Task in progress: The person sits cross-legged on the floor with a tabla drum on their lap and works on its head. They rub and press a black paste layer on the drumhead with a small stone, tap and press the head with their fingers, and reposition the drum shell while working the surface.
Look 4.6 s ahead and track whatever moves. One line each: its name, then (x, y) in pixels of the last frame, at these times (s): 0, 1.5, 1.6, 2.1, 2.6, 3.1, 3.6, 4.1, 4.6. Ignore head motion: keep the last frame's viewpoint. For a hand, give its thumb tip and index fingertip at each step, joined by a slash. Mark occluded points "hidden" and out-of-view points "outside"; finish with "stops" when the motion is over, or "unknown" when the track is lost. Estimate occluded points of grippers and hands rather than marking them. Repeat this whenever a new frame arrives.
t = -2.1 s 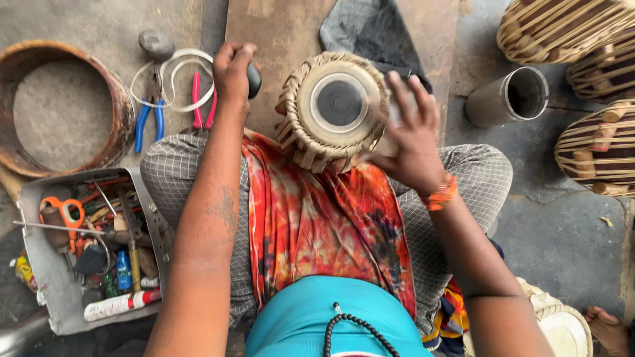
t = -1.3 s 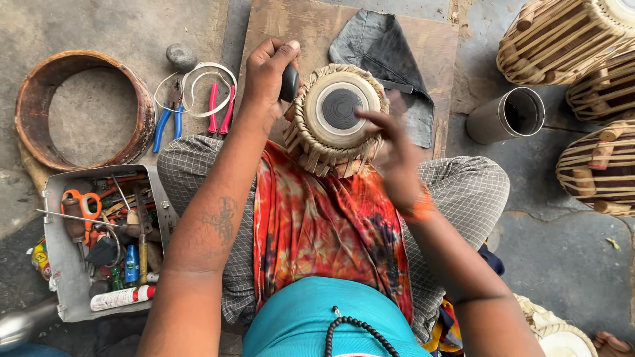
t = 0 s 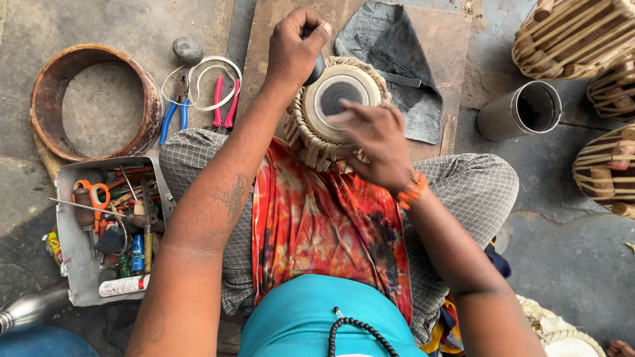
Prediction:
small tabla drum: (336, 111) (339, 114) (336, 111) (337, 115) (337, 98) (337, 120) (334, 100) (338, 121) (336, 106)
left hand: (327, 27)/(319, 33) (366, 76)/(375, 66) (372, 92)/(383, 84) (365, 75)/(377, 68) (377, 93)/(389, 90) (371, 78)/(384, 72) (375, 71)/(386, 68) (380, 73)/(382, 75) (389, 100)/(396, 100)
right hand: (343, 150)/(341, 108) (341, 166)/(388, 91) (338, 164)/(378, 96) (339, 161)/(390, 92) (341, 160)/(384, 96) (338, 158)/(390, 93) (340, 160)/(388, 97) (341, 160)/(395, 98) (338, 157)/(394, 90)

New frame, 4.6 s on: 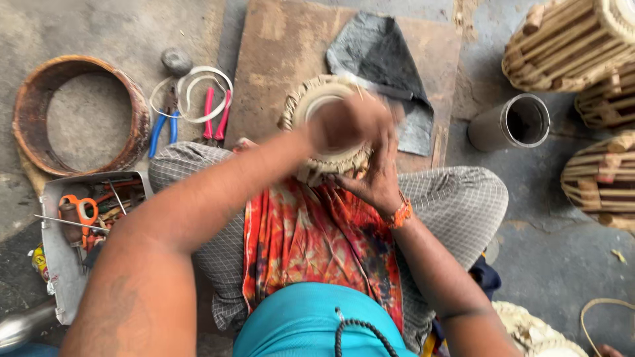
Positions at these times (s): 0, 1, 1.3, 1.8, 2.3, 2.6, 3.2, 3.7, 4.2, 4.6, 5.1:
small tabla drum: (326, 125) (328, 126) (328, 119) (329, 140) (326, 121) (324, 119) (325, 128) (328, 137) (327, 139) (324, 120) (327, 141)
left hand: (380, 120)/(387, 119) (383, 115)/(387, 107) (388, 104)/(385, 98) (375, 83)/(378, 82) (373, 112)/(378, 107) (371, 118)/(376, 113) (370, 108)/(376, 101) (373, 112)/(381, 105) (370, 98)/(368, 93) (373, 118)/(369, 118) (367, 109)/(358, 113)
right hand: (330, 175)/(384, 110) (329, 173)/(379, 117) (332, 175)/(379, 114) (330, 177)/(385, 115) (332, 179)/(377, 115) (333, 182)/(373, 119) (343, 177)/(374, 119) (339, 175)/(378, 118) (352, 173)/(375, 111) (354, 177)/(372, 110) (350, 171)/(373, 112)

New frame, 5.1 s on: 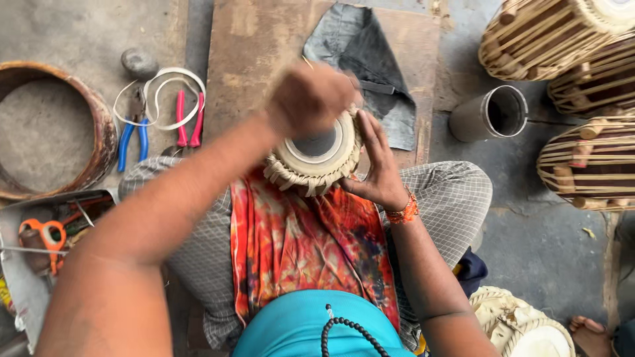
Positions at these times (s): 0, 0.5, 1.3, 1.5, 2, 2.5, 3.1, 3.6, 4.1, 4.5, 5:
small tabla drum: (313, 147) (313, 139) (310, 125) (313, 147) (310, 125) (313, 146) (293, 147) (293, 147) (302, 141) (308, 142) (314, 138)
smooth black rubbing stone: hidden hidden hidden hidden hidden hidden (304, 130) (313, 125) (314, 124) (316, 106) hidden
left hand: (353, 113)/(344, 117) (354, 116)/(348, 117) (343, 126)/(347, 122) (348, 113)/(344, 112) (354, 107)/(354, 106) (363, 99)/(358, 80) outside outside (298, 67)/(305, 61) (307, 82)/(321, 79) (291, 80)/(302, 81)
right hand: (338, 177)/(359, 115) (339, 184)/(362, 112) (338, 183)/(364, 112) (342, 176)/(364, 111) (342, 179)/(363, 117) (342, 179)/(362, 120) (297, 123)/(296, 97) (300, 107)/(304, 97) (303, 106)/(304, 105) (300, 100)/(312, 96) (287, 131)/(287, 123)

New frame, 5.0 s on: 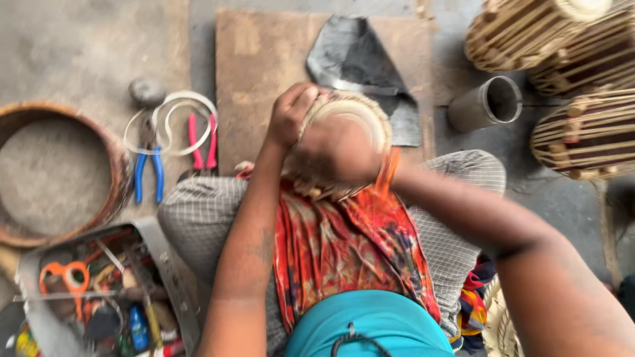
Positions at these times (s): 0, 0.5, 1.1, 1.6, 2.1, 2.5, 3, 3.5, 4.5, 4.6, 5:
smooth black rubbing stone: hidden hidden hidden hidden hidden hidden hidden (343, 125) (330, 103) hidden hidden
left hand: (312, 91)/(320, 91) (328, 93)/(341, 86) (327, 97)/(339, 92) (320, 93)/(333, 87) (322, 100)/(332, 97) (318, 93)/(332, 89) (318, 91)/(325, 89) (316, 93)/(323, 91) stops
right hand: (321, 139)/(322, 131) (316, 159)/(323, 152) (322, 176)/(325, 163) (319, 133)/(323, 123) (317, 130)/(324, 119) (314, 149)/(321, 141) (323, 144)/(326, 131) (339, 127)/(347, 121) (312, 122)/(317, 115) (311, 126)/(315, 118) (312, 151)/(312, 141)

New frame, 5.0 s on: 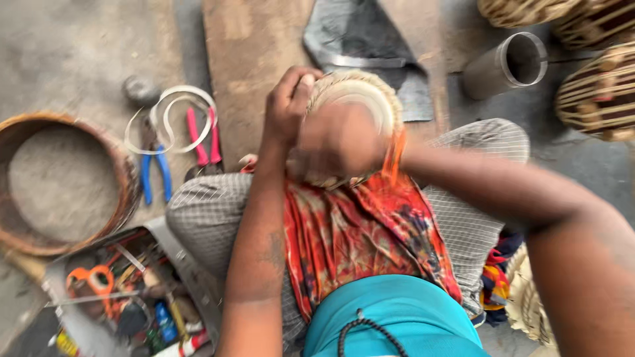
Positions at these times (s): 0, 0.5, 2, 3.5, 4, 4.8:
left hand: (310, 74)/(317, 74) (309, 75)/(306, 79) (316, 84)/(312, 86) (322, 80)/(312, 88) (321, 82)/(313, 88) (316, 83)/(310, 89)
right hand: (314, 142)/(313, 131) (326, 109)/(325, 105) (321, 86)/(332, 80) (315, 87)/(337, 90) (361, 93)/(363, 87) (347, 101)/(363, 96)

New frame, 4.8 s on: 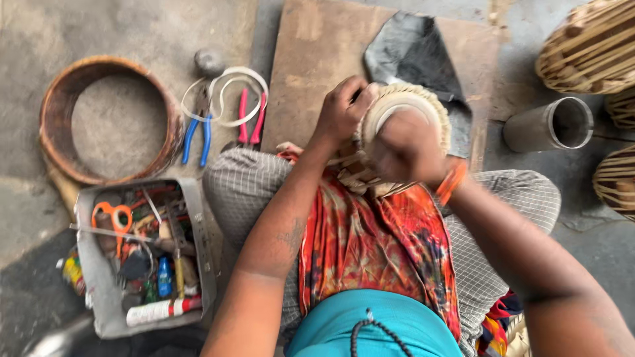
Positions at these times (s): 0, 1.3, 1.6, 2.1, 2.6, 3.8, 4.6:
small tabla drum: (393, 137) (393, 136) (382, 145) (394, 135) (384, 143) (387, 139) (398, 132)
left hand: (370, 91)/(363, 95) (361, 89)/(362, 93) stops
right hand: (395, 112)/(411, 112) (343, 155)/(363, 148) (376, 115)/(384, 104) (345, 157)/(364, 148) (369, 79)/(393, 84) (357, 141)/(353, 129) (398, 113)/(400, 109)

